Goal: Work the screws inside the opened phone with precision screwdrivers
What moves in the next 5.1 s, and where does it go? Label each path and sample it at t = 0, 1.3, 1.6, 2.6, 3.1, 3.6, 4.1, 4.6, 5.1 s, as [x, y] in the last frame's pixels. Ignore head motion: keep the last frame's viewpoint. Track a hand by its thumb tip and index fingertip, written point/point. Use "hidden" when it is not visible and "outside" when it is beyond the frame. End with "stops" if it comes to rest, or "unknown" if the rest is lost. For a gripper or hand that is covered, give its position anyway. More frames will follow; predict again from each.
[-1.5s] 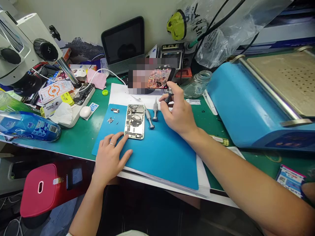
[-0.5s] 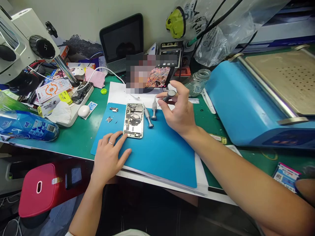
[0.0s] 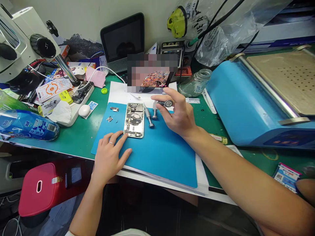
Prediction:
dark gray precision screwdriver: [164, 104] [146, 116] [146, 117] [137, 123] [139, 120] [139, 120] [136, 122] [135, 122] [133, 124]
right hand: [156, 106]/[160, 90] [140, 121]/[144, 106] [141, 122]/[144, 106] [133, 129]/[136, 116] [134, 124]/[137, 111] [135, 124]/[138, 113] [134, 127]/[136, 116] [132, 128]/[131, 116] [130, 129]/[128, 118]

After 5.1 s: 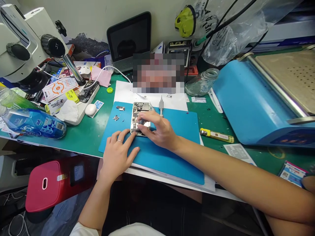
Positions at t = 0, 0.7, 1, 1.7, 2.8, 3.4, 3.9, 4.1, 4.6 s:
right hand: [139, 127]/[139, 116] [140, 126]/[139, 115] [139, 127]/[140, 115] [140, 125]/[140, 115] [140, 126]/[141, 113] [140, 125]/[142, 111] stops

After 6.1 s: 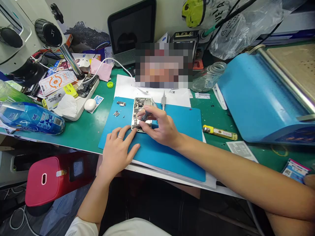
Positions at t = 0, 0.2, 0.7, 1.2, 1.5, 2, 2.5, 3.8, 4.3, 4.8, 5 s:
dark gray precision screwdriver: [145, 117] [145, 117] [146, 116] [147, 114] [148, 114] [148, 123] [149, 121] [147, 121] [147, 120] stops
left hand: [138, 143]/[136, 129] [138, 143]/[136, 129] [138, 143]/[136, 129] [138, 143]/[136, 129] [138, 142]/[136, 128] [134, 134]/[135, 130] [125, 130]/[125, 131] [120, 131]/[120, 125] [121, 131]/[122, 126] [137, 139]/[136, 133] [138, 139]/[136, 130]
right hand: [140, 123]/[142, 108] [141, 122]/[142, 108] [142, 122]/[144, 107] [143, 120]/[146, 104] [144, 120]/[149, 106] [143, 131]/[151, 117] [143, 129]/[151, 115] [141, 128]/[150, 114] [142, 126]/[148, 112] stops

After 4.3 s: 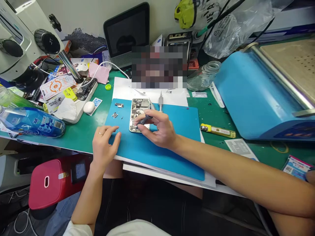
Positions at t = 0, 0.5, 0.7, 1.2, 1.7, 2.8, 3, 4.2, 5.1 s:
left hand: [119, 133]/[120, 128] [135, 140]/[134, 133] [136, 140]/[135, 131] stops

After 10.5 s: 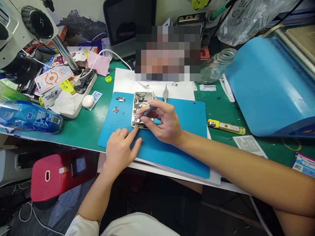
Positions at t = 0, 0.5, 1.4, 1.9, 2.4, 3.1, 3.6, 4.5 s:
dark gray precision screwdriver: [147, 113] [141, 110] [131, 112] [137, 110] [137, 109] [138, 110] [141, 109] [141, 109]
right hand: [142, 120]/[147, 104] [140, 117]/[140, 101] [131, 118]/[124, 103] [133, 115]/[133, 100] [134, 115]/[133, 101] [136, 115]/[135, 100] [137, 114]/[137, 100] [138, 114]/[138, 101]

